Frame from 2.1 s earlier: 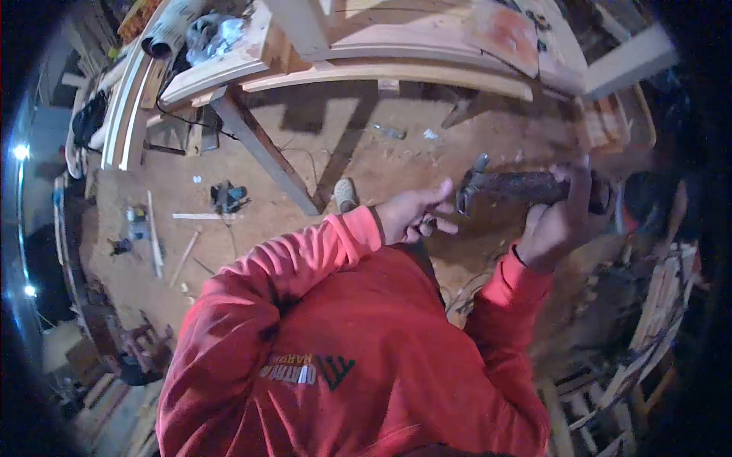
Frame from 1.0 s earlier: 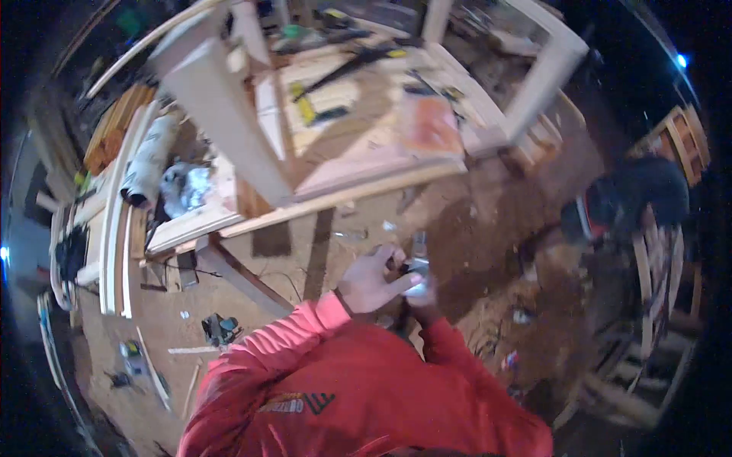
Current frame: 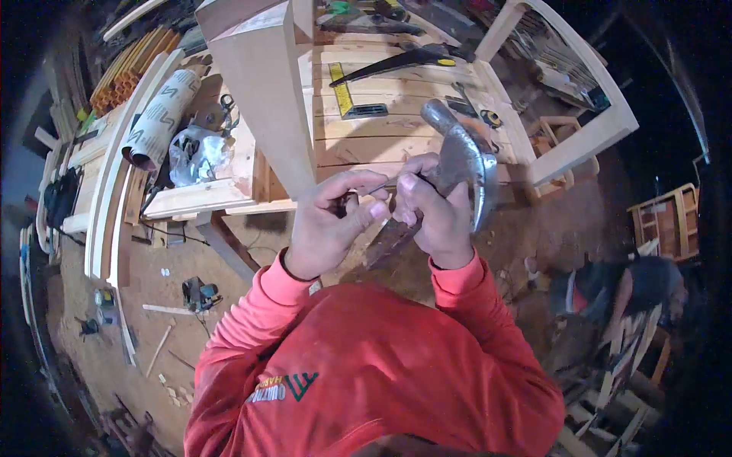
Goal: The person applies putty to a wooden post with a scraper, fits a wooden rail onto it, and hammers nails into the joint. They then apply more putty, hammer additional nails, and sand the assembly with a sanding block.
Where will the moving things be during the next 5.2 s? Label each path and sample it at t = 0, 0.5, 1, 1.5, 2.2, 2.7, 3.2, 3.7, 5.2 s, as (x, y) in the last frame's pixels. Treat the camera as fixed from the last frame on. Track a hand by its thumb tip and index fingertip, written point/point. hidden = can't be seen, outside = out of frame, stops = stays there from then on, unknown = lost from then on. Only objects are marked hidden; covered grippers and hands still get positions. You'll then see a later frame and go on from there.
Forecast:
claw hammer: (432, 189) (470, 175) (557, 31) hidden hidden hidden hidden hidden hidden
steel nail: (382, 186) (202, 80) outside outside outside outside stops
left hand: (384, 208)/(381, 185) (250, 82)/(267, 74) outside outside outside (277, 82)/(253, 32) (293, 73)/(251, 50) outside (270, 54)/(263, 13)
right hand: (407, 177)/(405, 176) (451, 146)/(455, 132) (553, 18)/outside unknown

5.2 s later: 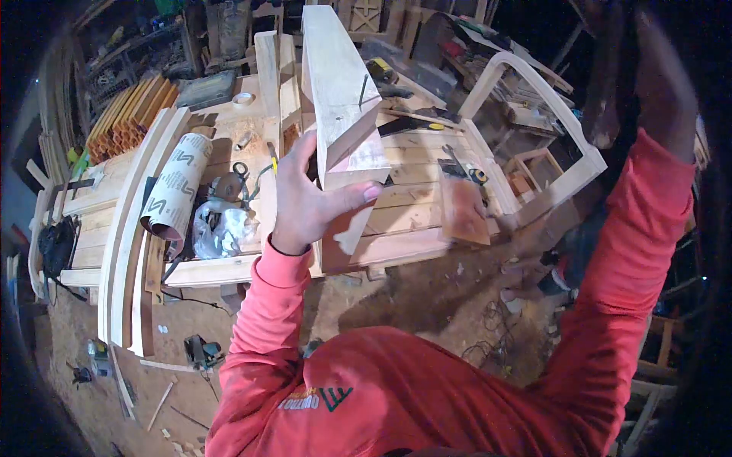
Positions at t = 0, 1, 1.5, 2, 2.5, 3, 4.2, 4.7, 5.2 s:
claw hammer: (606, 69) (449, 48) (451, 39) (585, 90) (600, 79) (565, 97) (560, 110) (453, 91) (466, 122)
right hand: (569, 0)/outside (503, 58)/(488, 1) (490, 79)/(472, 17) (529, 49)/outside (546, 21)/outside (511, 57)/(501, 10) (504, 71)/(498, 29) (465, 98)/(454, 55) (459, 150)/(455, 140)

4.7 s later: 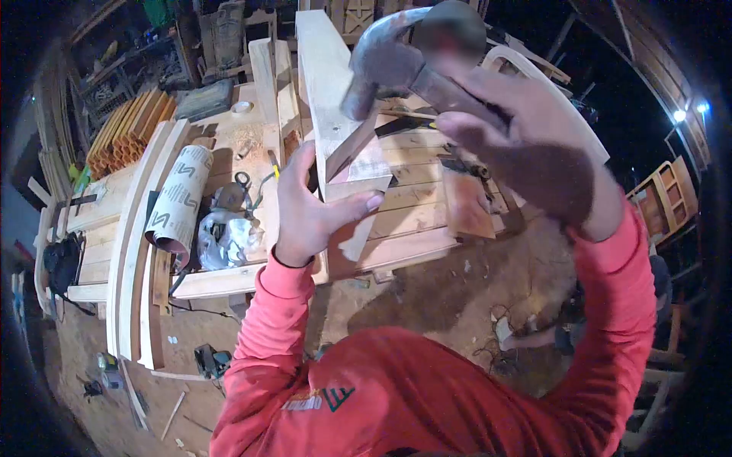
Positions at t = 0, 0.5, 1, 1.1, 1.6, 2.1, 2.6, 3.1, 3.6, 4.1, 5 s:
claw hammer: (452, 94) (475, 133) (412, 239) (416, 235) (420, 228) stops
wide putty scraper: (455, 166) (455, 166) (455, 166) (455, 166) (455, 166) (453, 164) (480, 92) (436, 103) (405, 122) (330, 181) (289, 33)
left hand: (379, 198)/(348, 146) (372, 197)/(355, 151) (271, 229)/(263, 204) (261, 228)/(250, 199) (298, 230)/(286, 183) (305, 230)/(275, 194) (360, 205)/(323, 165) (357, 205)/(325, 179) (361, 209)/(327, 181) (360, 210)/(322, 180) (347, 214)/(314, 187)
right hand: (465, 101)/(450, 56) (461, 153)/(457, 142) (392, 226)/(394, 229) (398, 225)/(401, 226) (459, 160)/(439, 143) (459, 168)/(444, 154) (486, 100)/(478, 82) (460, 109)/(437, 83) (433, 113)/(416, 67) (374, 170)/(366, 103) (341, 16)/outside

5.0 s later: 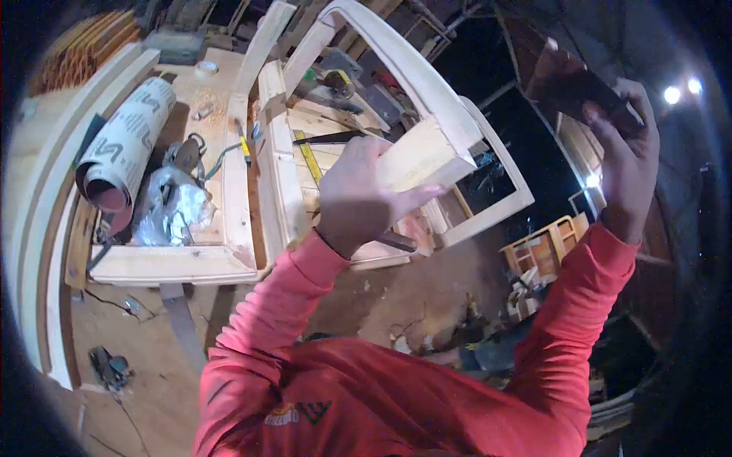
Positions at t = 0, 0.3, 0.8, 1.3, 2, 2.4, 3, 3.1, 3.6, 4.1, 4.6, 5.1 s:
wide putty scraper: (574, 89) (477, 82) (466, 118) (577, 179) (391, 288) (337, 310) (310, 298) (308, 296) (310, 288) (313, 285) (328, 286) (353, 323)
left hand: (425, 190)/(404, 157) (409, 198)/(373, 165) (407, 203)/(370, 164) (380, 214)/(356, 178) unknown
right hand: (591, 106)/(597, 82) (507, 79)/(473, 17) (483, 87)/(466, 58) (615, 160)/(618, 116) unknown

